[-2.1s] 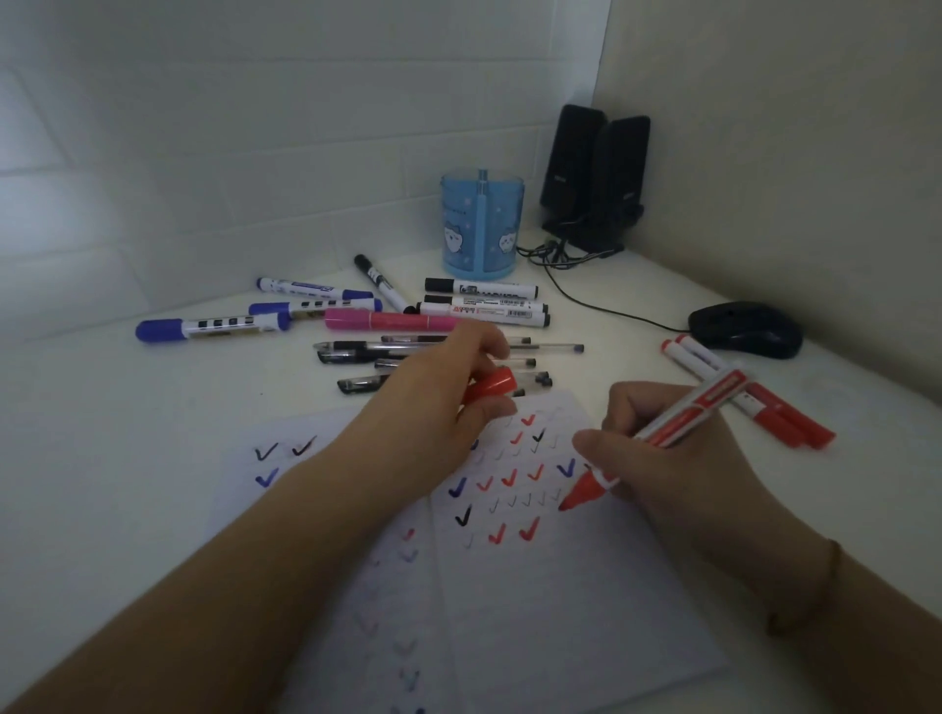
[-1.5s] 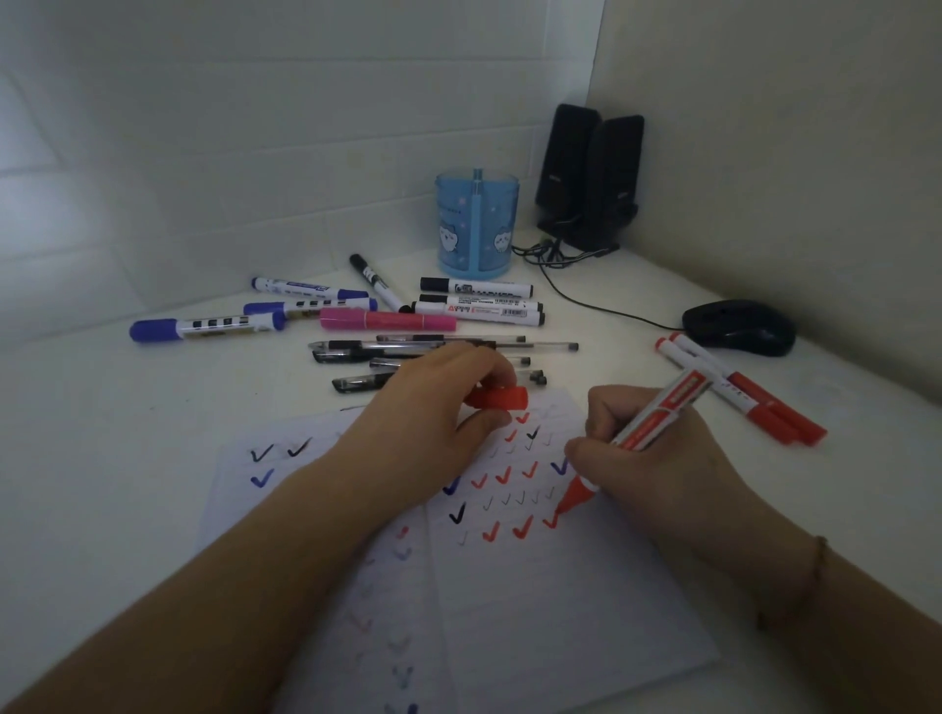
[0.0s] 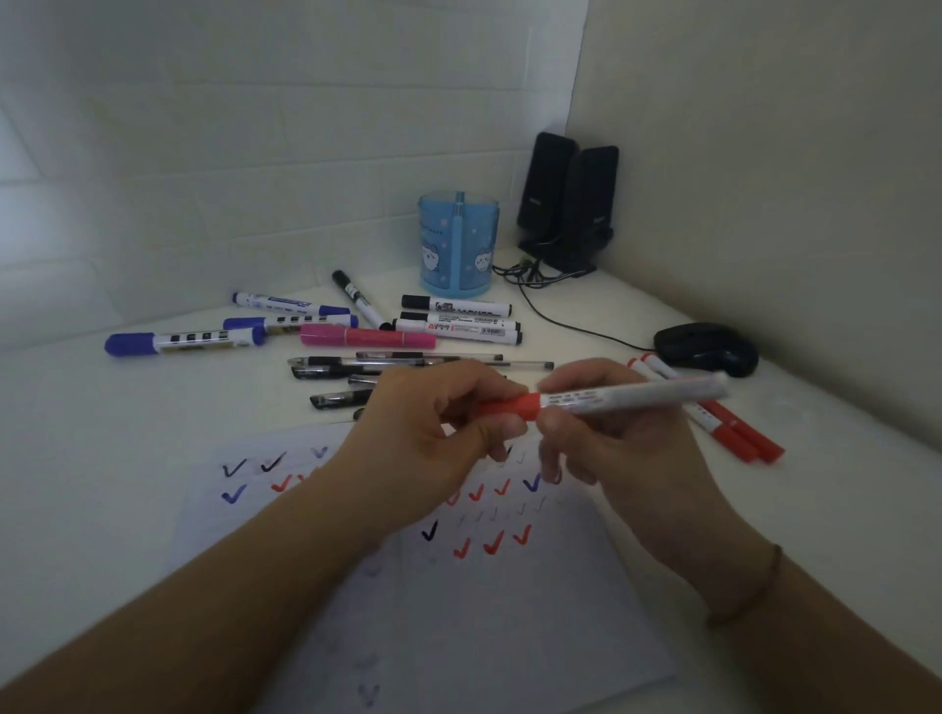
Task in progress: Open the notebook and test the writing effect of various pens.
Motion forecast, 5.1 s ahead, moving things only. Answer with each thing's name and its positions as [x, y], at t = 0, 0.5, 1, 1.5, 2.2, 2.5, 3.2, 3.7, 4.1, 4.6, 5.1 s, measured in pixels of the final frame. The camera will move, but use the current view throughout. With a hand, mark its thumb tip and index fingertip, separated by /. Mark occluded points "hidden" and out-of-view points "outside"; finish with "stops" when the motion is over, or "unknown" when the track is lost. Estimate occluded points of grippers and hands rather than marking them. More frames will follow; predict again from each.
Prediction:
red and white marker: [611, 397] [647, 367] [646, 386] [632, 385] [606, 384] [592, 383] stops
pink highlighter: [368, 337] [368, 337] [368, 337] [364, 336] [550, 374] [564, 430] [595, 440] [591, 423] [607, 441] [659, 391] [635, 436]
pink highlighter cap: hidden hidden hidden hidden hidden hidden hidden hidden hidden [463, 429] [483, 427]
left hand: [518, 418]/[529, 392] [474, 408]/[466, 366] [445, 389]/[437, 366] [443, 395]/[433, 396] [502, 391]/[508, 364] [523, 440]/[503, 432] [573, 464]/[572, 451] [548, 446]/[529, 437] [587, 465]/[583, 446] [521, 449]/[516, 396] [501, 445]/[516, 399]
right hand: [535, 404]/[540, 395] [640, 378]/[673, 388] [609, 363]/[627, 364] [389, 325]/[392, 318] [579, 359]/[561, 374] [502, 412]/[542, 425] [554, 416]/[598, 437] [531, 397]/[577, 432] [567, 417]/[610, 440] [654, 347]/[628, 366] [567, 441]/[616, 457]

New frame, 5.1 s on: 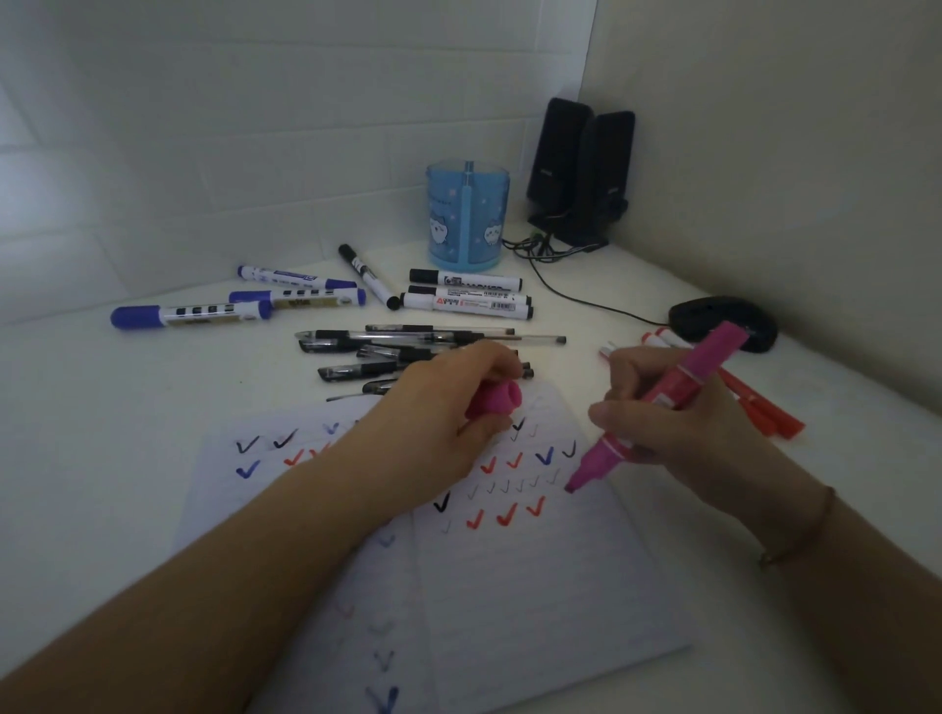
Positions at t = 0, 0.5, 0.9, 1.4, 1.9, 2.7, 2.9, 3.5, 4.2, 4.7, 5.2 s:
pink highlighter: [658, 405] [641, 418] [692, 352] [621, 377] [618, 382] [560, 398] [555, 398] [549, 410] [594, 400] outside outside
pink highlighter cap: [496, 399] [500, 404] [506, 396] [511, 389] [520, 392] hidden hidden hidden hidden hidden hidden
left hand: [515, 418]/[531, 370] [521, 424]/[533, 384] [529, 416]/[538, 323] [543, 400]/[550, 293] [545, 386]/[576, 309] [526, 318]/[534, 258] [540, 312]/[557, 260] [596, 280]/[597, 329] [557, 452]/[568, 406] outside outside
right hand: [584, 412]/[636, 428] [577, 430]/[621, 436] [638, 336]/[648, 342] [611, 356]/[591, 372] [600, 342]/[595, 378] [532, 342]/[535, 349] [577, 284]/[537, 296] [558, 291]/[522, 352] [689, 330]/[659, 368] outside outside

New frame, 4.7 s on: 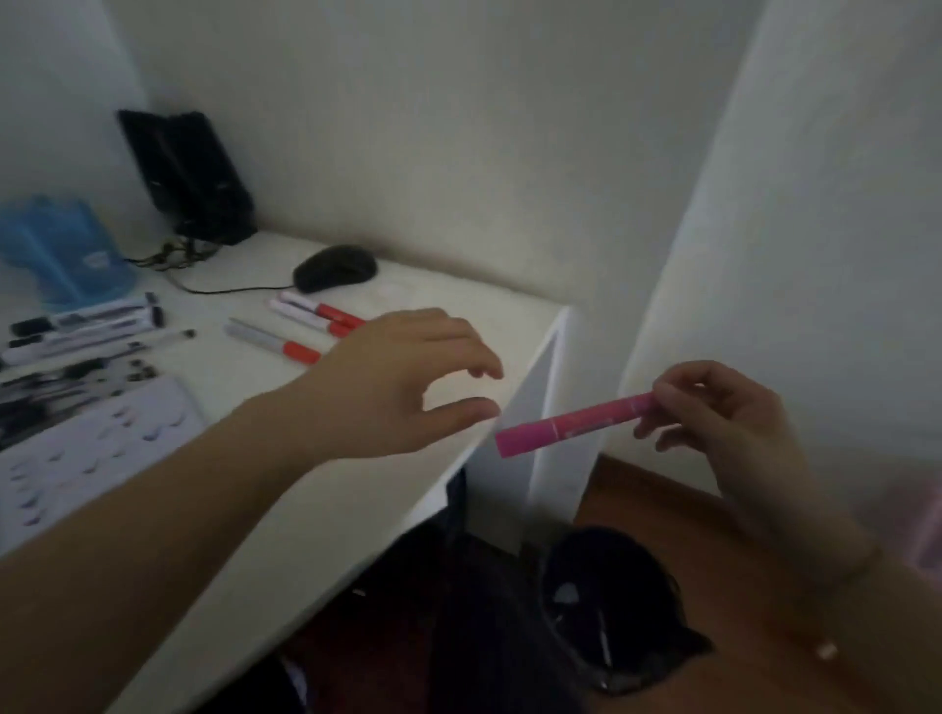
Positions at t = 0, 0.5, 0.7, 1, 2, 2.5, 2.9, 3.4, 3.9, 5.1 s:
pink highlighter: [589, 420] [595, 605] [595, 605] [595, 605] hidden hidden hidden hidden hidden hidden
white whiteboard marker: [81, 340] [81, 340] [81, 340] [81, 340] [76, 333] [37, 351] [39, 363] [45, 397] [119, 350] [105, 357]
left hand: [499, 407]/[496, 376] [627, 539]/[641, 474] [627, 525]/[636, 473] [434, 352]/[433, 309] [20, 445]/outside [6, 450]/outside outside/[31, 367] [22, 416]/[64, 389] [40, 453]/[63, 401] [72, 455]/[49, 423]
right hand: [656, 390]/[653, 392] [705, 538]/[709, 532] [701, 505]/[702, 500] [616, 368]/[610, 368] [110, 326]/[119, 310] [83, 329]/[88, 335] [54, 333]/[76, 352] outside/[69, 390] [70, 398]/[107, 384] [71, 366]/[80, 381]

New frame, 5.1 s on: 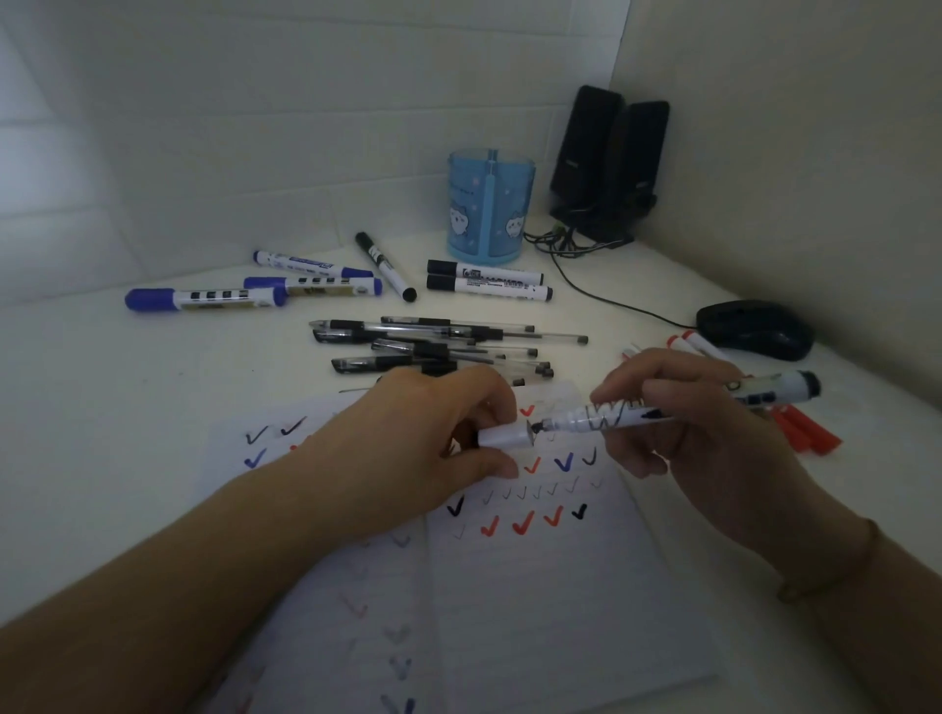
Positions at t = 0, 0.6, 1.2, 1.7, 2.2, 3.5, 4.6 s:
white whiteboard marker: [677, 405] [639, 409] [622, 415] [709, 310] [650, 375] hidden [624, 358]
white marker with black cap: [490, 289] [490, 289] [490, 289] [490, 289] [490, 289] [596, 402] [673, 423]
left hand: [529, 471]/[523, 422] [537, 433]/[538, 409] [535, 435]/[541, 410] [531, 450]/[530, 381] [386, 452]/[407, 408] [550, 401]/[516, 416] [540, 449]/[550, 401]
right hand: [631, 397]/[604, 407] [622, 403]/[579, 400] [582, 418]/[555, 405] [669, 320]/[644, 352] [643, 374]/[660, 360] [559, 363]/[588, 402] [596, 427]/[640, 447]

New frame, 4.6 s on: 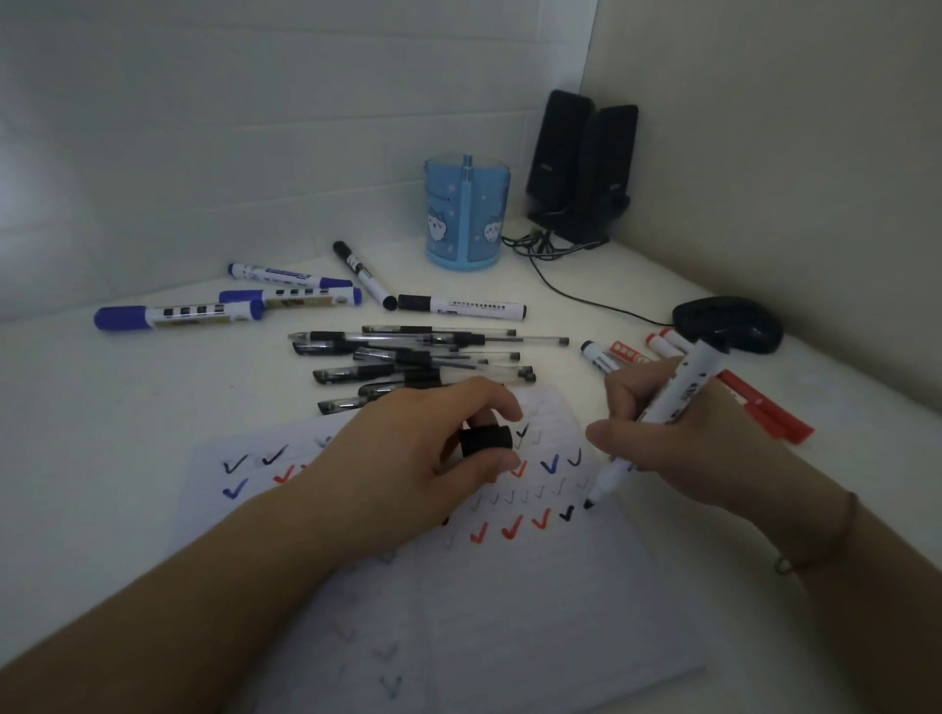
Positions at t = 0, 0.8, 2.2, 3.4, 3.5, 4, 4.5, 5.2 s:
white marker with black cap: [655, 420] [651, 387] [633, 367] hidden hidden hidden hidden [680, 387]
black marker cap: [486, 440] [490, 412] hidden hidden hidden hidden hidden hidden
white marker with black cap: [462, 306] [462, 306] [462, 306] [462, 306] [444, 312] [451, 332] [539, 410] [540, 513]
left hand: [526, 453]/[534, 405] [524, 435]/[512, 399] [498, 380]/[494, 346] [491, 392]/[492, 400] [496, 394]/[494, 400] [479, 352]/[460, 317] [514, 418]/[516, 380] [478, 398]/[484, 332]
right hand: [581, 428]/[623, 446] [636, 388]/[617, 380] [614, 389]/[634, 361] [510, 308]/[517, 287] [493, 311]/[503, 297] [554, 342]/[549, 333] [544, 406]/[584, 412] [483, 547]/[493, 519]

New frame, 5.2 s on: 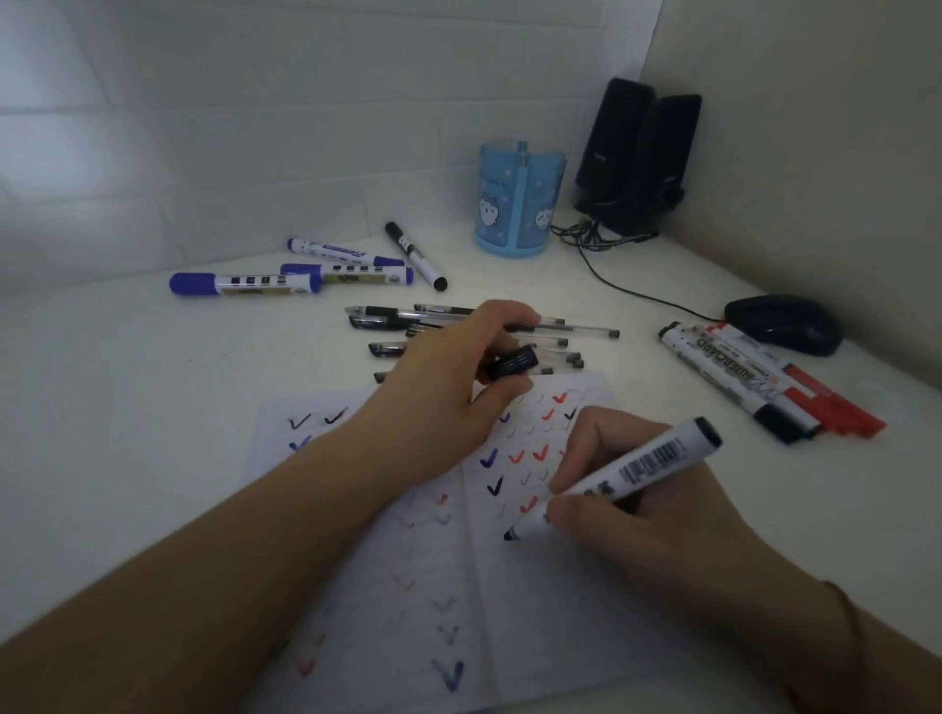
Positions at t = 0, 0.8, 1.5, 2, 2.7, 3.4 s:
white marker with black cap: [615, 478] [691, 401] [641, 379] [640, 379] hidden outside
black marker cap: [512, 362] [524, 373] [535, 381] [535, 378] hidden hidden
left hand: [533, 378]/[543, 314] [544, 392]/[547, 357] [563, 382]/[575, 351] [565, 381]/[585, 354] outside outside
right hand: [545, 513]/[551, 490] [674, 372]/[644, 397] [656, 364]/[618, 375] [632, 363]/[612, 377] outside outside

